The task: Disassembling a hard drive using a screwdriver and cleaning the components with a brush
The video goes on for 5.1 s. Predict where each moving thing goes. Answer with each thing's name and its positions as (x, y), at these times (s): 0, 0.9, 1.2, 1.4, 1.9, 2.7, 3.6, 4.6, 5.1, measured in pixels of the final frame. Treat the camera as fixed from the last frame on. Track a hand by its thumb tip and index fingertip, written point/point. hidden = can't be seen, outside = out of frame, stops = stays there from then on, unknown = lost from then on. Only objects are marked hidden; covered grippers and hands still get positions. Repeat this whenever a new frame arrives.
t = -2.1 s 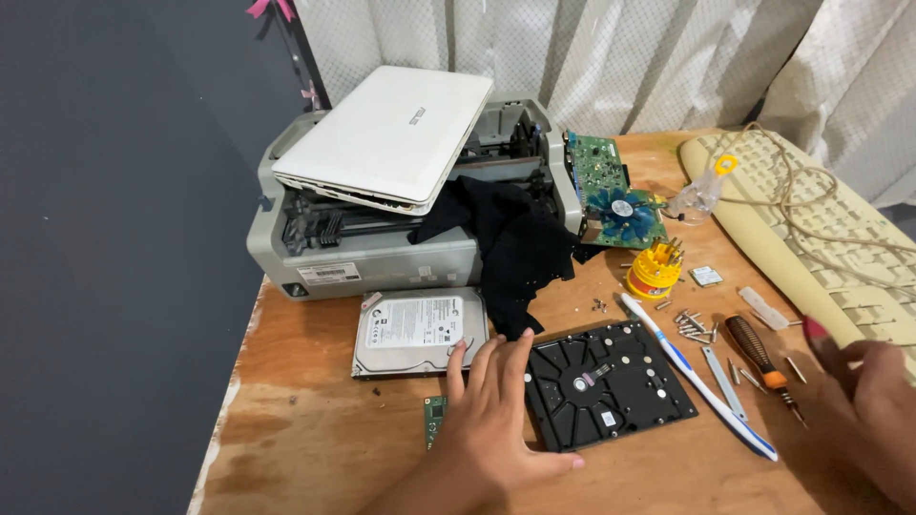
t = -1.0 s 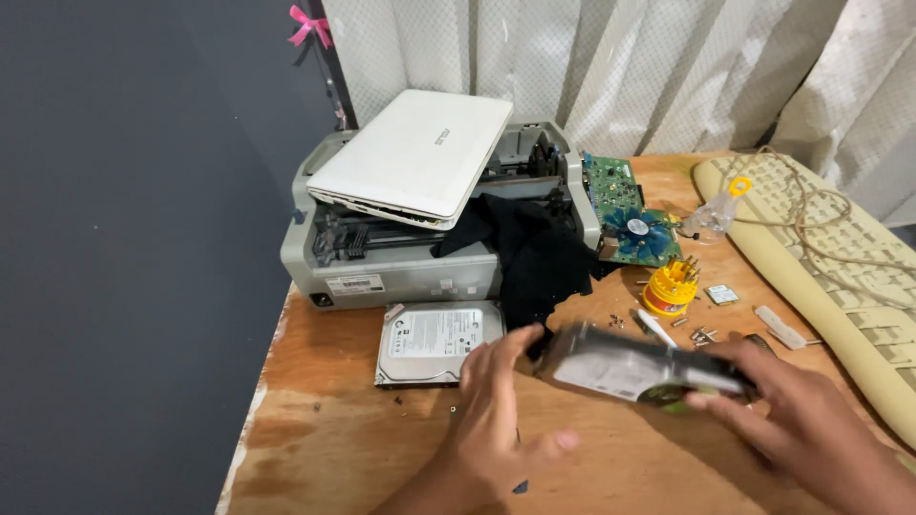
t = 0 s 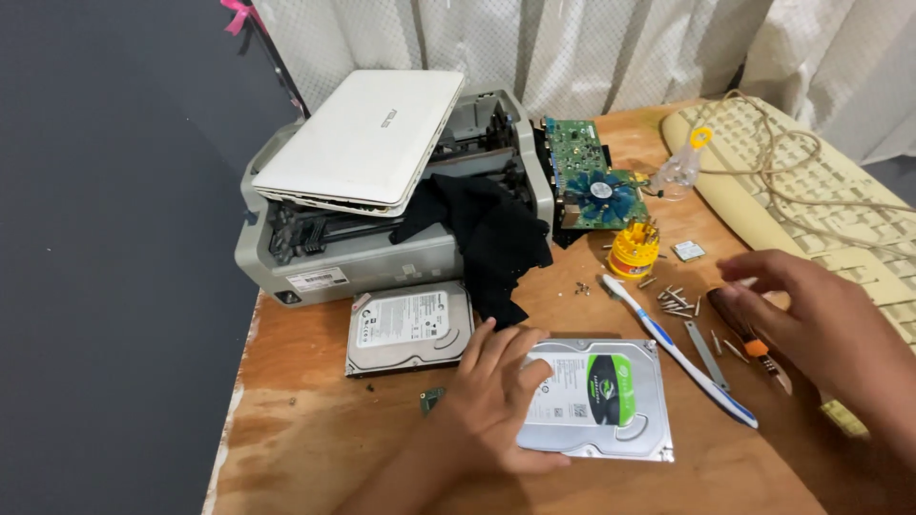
hard drive with green label and black underside: (590, 399) (602, 383) stops
orange and black screwdriver: (747, 336) (735, 298) (651, 248) (645, 253) (636, 257) (632, 276) (660, 274) (648, 275) (653, 274)
left hand: (573, 462)/(542, 377) (601, 450)/(554, 355) (596, 445)/(573, 354) (596, 446)/(574, 355) (599, 445)/(573, 354) (612, 394)/(593, 334) (659, 296)/(651, 234) (652, 305)/(651, 256) (646, 306)/(648, 274)
right hand: (723, 300)/(717, 281) (726, 288)/(740, 270) (683, 258)/(707, 218) (677, 262)/(700, 223) (677, 286)/(680, 238) (659, 287)/(656, 258) (674, 264)/(676, 241) (660, 277)/(652, 228) (673, 280)/(661, 232)

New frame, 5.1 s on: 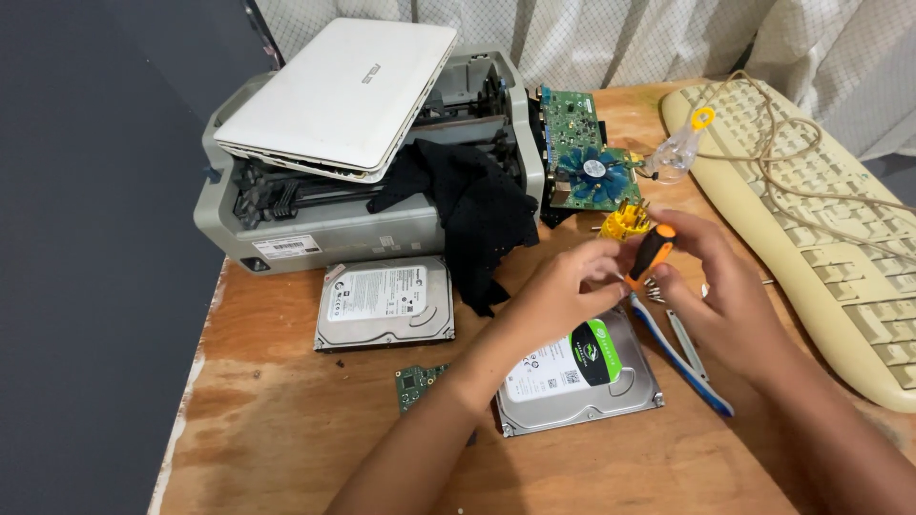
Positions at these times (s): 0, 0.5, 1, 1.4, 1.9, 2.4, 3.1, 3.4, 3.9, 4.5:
orange and black screwdriver: (646, 262) (641, 268) (649, 263) (718, 234) (722, 235) (709, 223) (584, 268) (575, 273) (570, 275) (568, 264)
left hand: (631, 293)/(635, 259) (648, 298)/(638, 269) (621, 306)/(615, 298) (614, 290)/(618, 296) (542, 263)/(551, 260) (556, 302)/(571, 297) (543, 317)/(553, 300) (561, 298)/(566, 280) (570, 304)/(558, 272) (567, 295)/(576, 266)
right hand: (661, 267)/(654, 216) (640, 275)/(642, 228) (643, 275)/(657, 211) (709, 245)/(757, 180) (718, 245)/(768, 181) (701, 233)/(779, 184) (583, 283)/(618, 233) (570, 287)/(597, 243) (571, 284)/(580, 251) (579, 260)/(577, 229)

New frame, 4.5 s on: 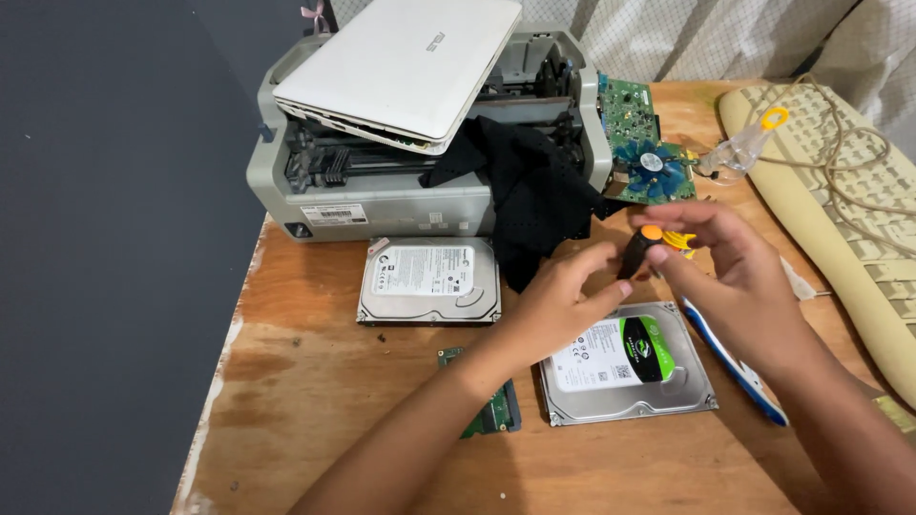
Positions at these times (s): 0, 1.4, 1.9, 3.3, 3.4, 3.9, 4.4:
left hand: (632, 289)/(641, 261) (628, 291)/(631, 260) (625, 296)/(631, 266) (624, 296)/(623, 268) (622, 296)/(621, 269) (622, 299)/(620, 270) (622, 292)/(623, 254)
right hand: (650, 254)/(650, 222) (641, 275)/(658, 206) (635, 276)/(648, 209) (642, 263)/(658, 222) (639, 265)/(655, 225) (641, 266)/(650, 228) (649, 262)/(661, 225)

